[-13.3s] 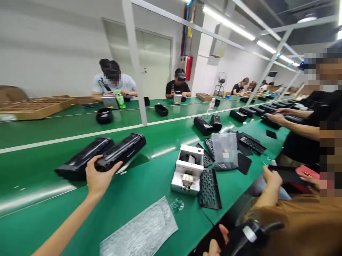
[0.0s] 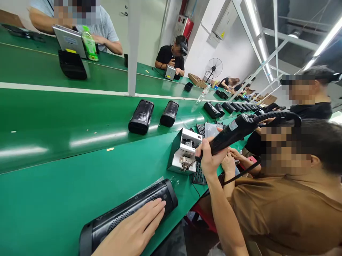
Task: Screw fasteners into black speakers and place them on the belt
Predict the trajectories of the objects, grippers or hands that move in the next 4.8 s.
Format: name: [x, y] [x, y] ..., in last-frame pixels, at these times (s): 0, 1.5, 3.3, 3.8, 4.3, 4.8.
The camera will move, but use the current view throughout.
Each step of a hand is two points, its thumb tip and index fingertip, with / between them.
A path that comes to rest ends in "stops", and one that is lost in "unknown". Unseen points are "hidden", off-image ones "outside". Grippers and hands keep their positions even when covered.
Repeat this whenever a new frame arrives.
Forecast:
black speaker: [130, 219] [134, 222] [128, 221] [136, 222] [139, 211] [138, 219]
black electric screwdriver: [229, 135] [205, 150] [226, 177] [206, 146] [200, 154] [195, 161]
left hand: [137, 226]/[169, 211] [162, 229]/[169, 212] [151, 216]/[158, 212] [157, 219]/[162, 212] [155, 219]/[160, 197] [159, 223]/[159, 215]
right hand: [203, 138]/[213, 133] [167, 158]/[174, 172] [203, 167]/[209, 188] [167, 155]/[180, 150] [127, 196]/[115, 221] [166, 183]/[169, 180]

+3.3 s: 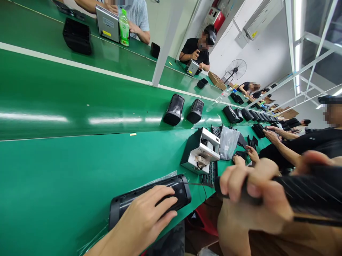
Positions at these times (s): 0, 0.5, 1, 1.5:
black speaker: [150, 204] [152, 206] [154, 196] [153, 203]
black electric screwdriver: [289, 192] [260, 155] [245, 161] [233, 165]
left hand: [172, 205]/[176, 202] [170, 208]/[176, 203] [170, 207]/[174, 189] [172, 212]/[172, 204]
right hand: [262, 176]/[256, 197] [208, 154]/[224, 152] [158, 182]/[146, 201] [201, 180]/[199, 177]

